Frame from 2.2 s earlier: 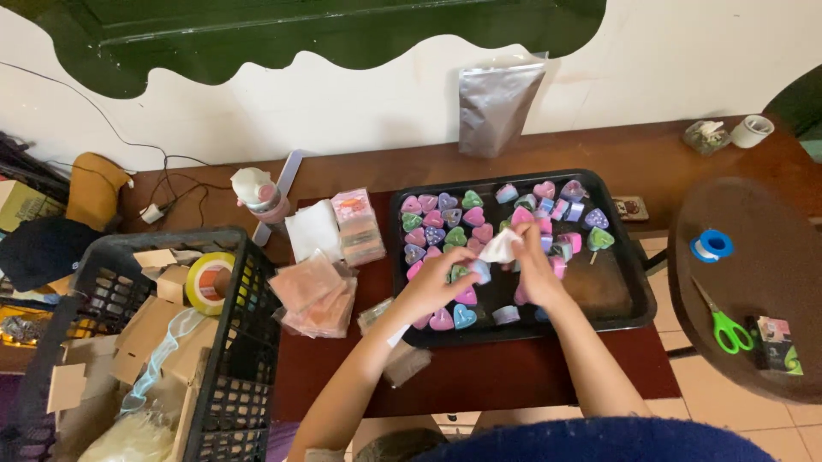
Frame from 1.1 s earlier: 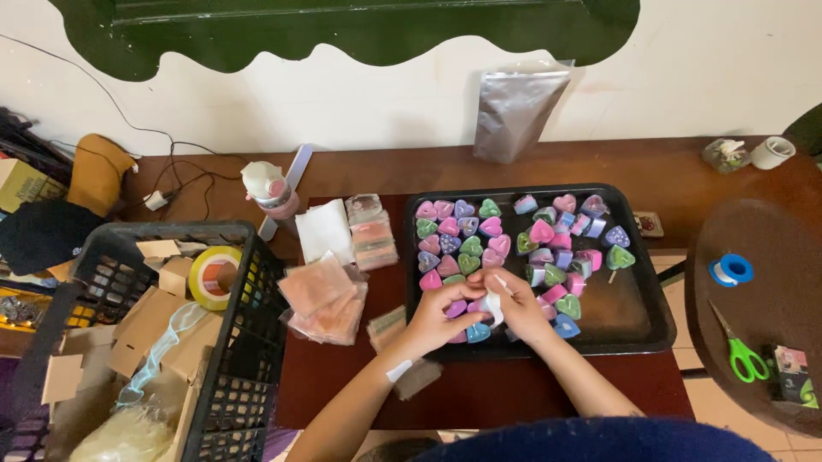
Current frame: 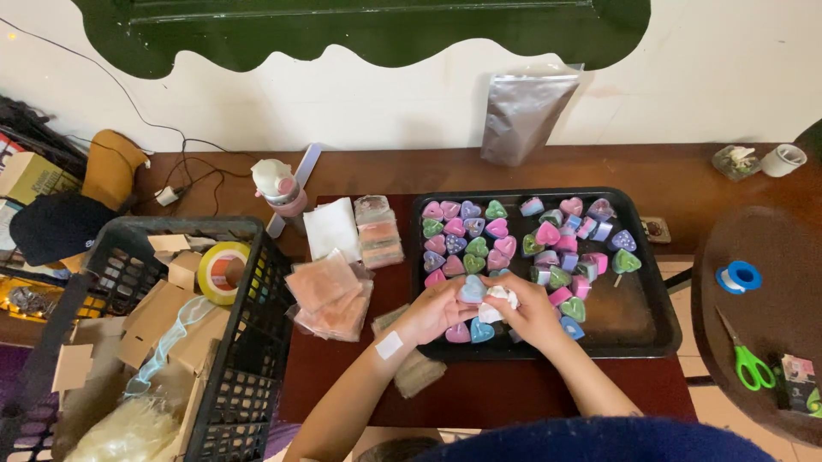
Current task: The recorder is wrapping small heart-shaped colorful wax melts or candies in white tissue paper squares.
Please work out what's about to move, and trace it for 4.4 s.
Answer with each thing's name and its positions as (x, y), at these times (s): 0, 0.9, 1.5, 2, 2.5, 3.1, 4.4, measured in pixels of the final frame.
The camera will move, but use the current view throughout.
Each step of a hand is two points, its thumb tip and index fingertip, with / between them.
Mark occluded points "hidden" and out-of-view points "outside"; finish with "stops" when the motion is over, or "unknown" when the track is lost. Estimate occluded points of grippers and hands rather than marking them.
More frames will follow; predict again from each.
white tissue paper: (496, 304) (529, 282) (543, 271) (542, 268) (501, 290) (504, 292) (560, 259)
light blue wax heart: (473, 290) (488, 293) (501, 274) stops
green wax heart: (516, 335) (516, 335) (516, 335) (523, 327) (483, 281) hidden (508, 329)
left hand: (457, 281)/(481, 281) (487, 298)/(488, 277) (503, 311)/(535, 301) (508, 331)/(528, 322) (483, 298)/(477, 274) (497, 318)/(493, 298) (513, 343)/(505, 318)
right hand: (487, 300)/(486, 284) (525, 262)/(522, 250) (541, 250)/(541, 240) (541, 248)/(542, 239) (508, 275)/(502, 260) (499, 267)/(496, 263) (561, 250)/(550, 256)

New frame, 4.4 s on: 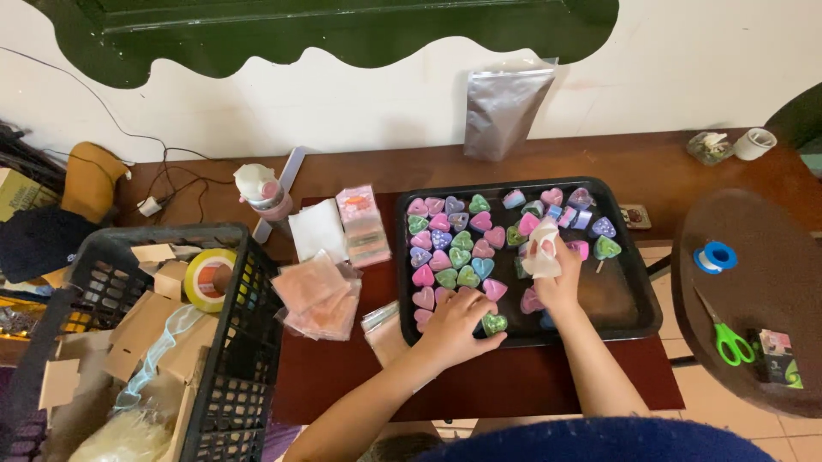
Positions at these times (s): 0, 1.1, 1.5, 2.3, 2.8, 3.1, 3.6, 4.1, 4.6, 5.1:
white tissue paper: (542, 252) (525, 242) (529, 247) (481, 271) (468, 283) (474, 279) (466, 282) (472, 289) (473, 287) (561, 222)
dusty pink wax heart: (530, 302) (538, 303) (485, 270) (463, 278) (462, 286) (462, 291) (445, 285) (445, 285) (455, 269) (496, 217)
left hand: (500, 337)/(492, 313) (534, 318)/(537, 284) (491, 285)/(480, 256) (484, 302)/(453, 257) (477, 301)/(448, 256) (480, 303)/(452, 267) (475, 300)/(444, 282) (474, 294)/(450, 281) (458, 279)/(459, 261) (501, 219)/(488, 210)
right hand: (543, 243)/(532, 250) (538, 234)/(541, 235) (528, 240)/(523, 233) (485, 267)/(473, 265) (473, 287)/(465, 270) (480, 276)/(466, 278) (477, 282)/(465, 293) (470, 295)/(463, 279) (468, 291)/(462, 271) (558, 226)/(553, 225)

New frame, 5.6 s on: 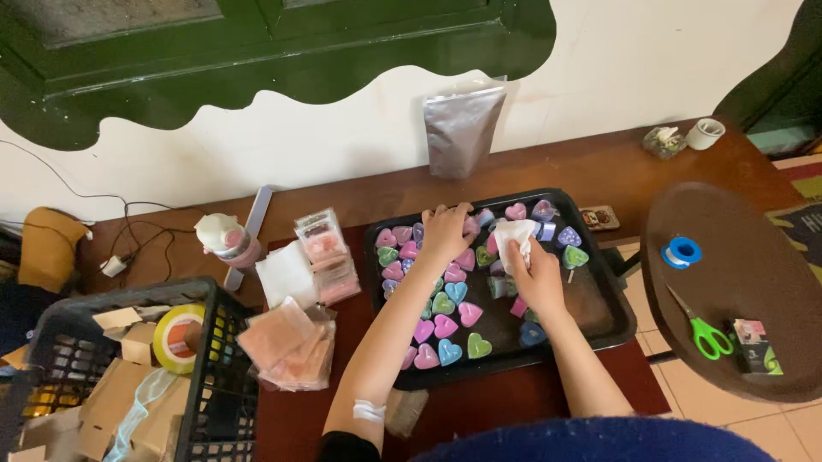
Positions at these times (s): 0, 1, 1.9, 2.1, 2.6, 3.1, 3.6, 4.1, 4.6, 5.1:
white tissue paper: (514, 240) (504, 238) (491, 250) (491, 249) (495, 250) (489, 252) (461, 272) (458, 270) (451, 292) (455, 294)
pink wax heart with blue sides: (484, 217) (465, 207) hidden hidden hidden hidden (437, 287) (448, 304) (435, 302) (437, 299)
left hand: (473, 234)/(470, 212) (470, 219)/(474, 198) (459, 263)/(462, 264) (456, 257)/(464, 248) (490, 341)/(480, 327) (464, 295)/(476, 278) (448, 305)/(436, 278) (447, 318)/(437, 292) (437, 312)/(421, 293) (438, 314)/(421, 295)
right hand: (511, 245)/(511, 241) (498, 255)/(498, 245) (503, 266)/(501, 246) (504, 266)/(503, 246) (502, 266)/(506, 248) (489, 266)/(501, 242) (453, 291)/(442, 273) (452, 287)/(435, 278) (444, 312)/(436, 306) (444, 310)/(434, 289)

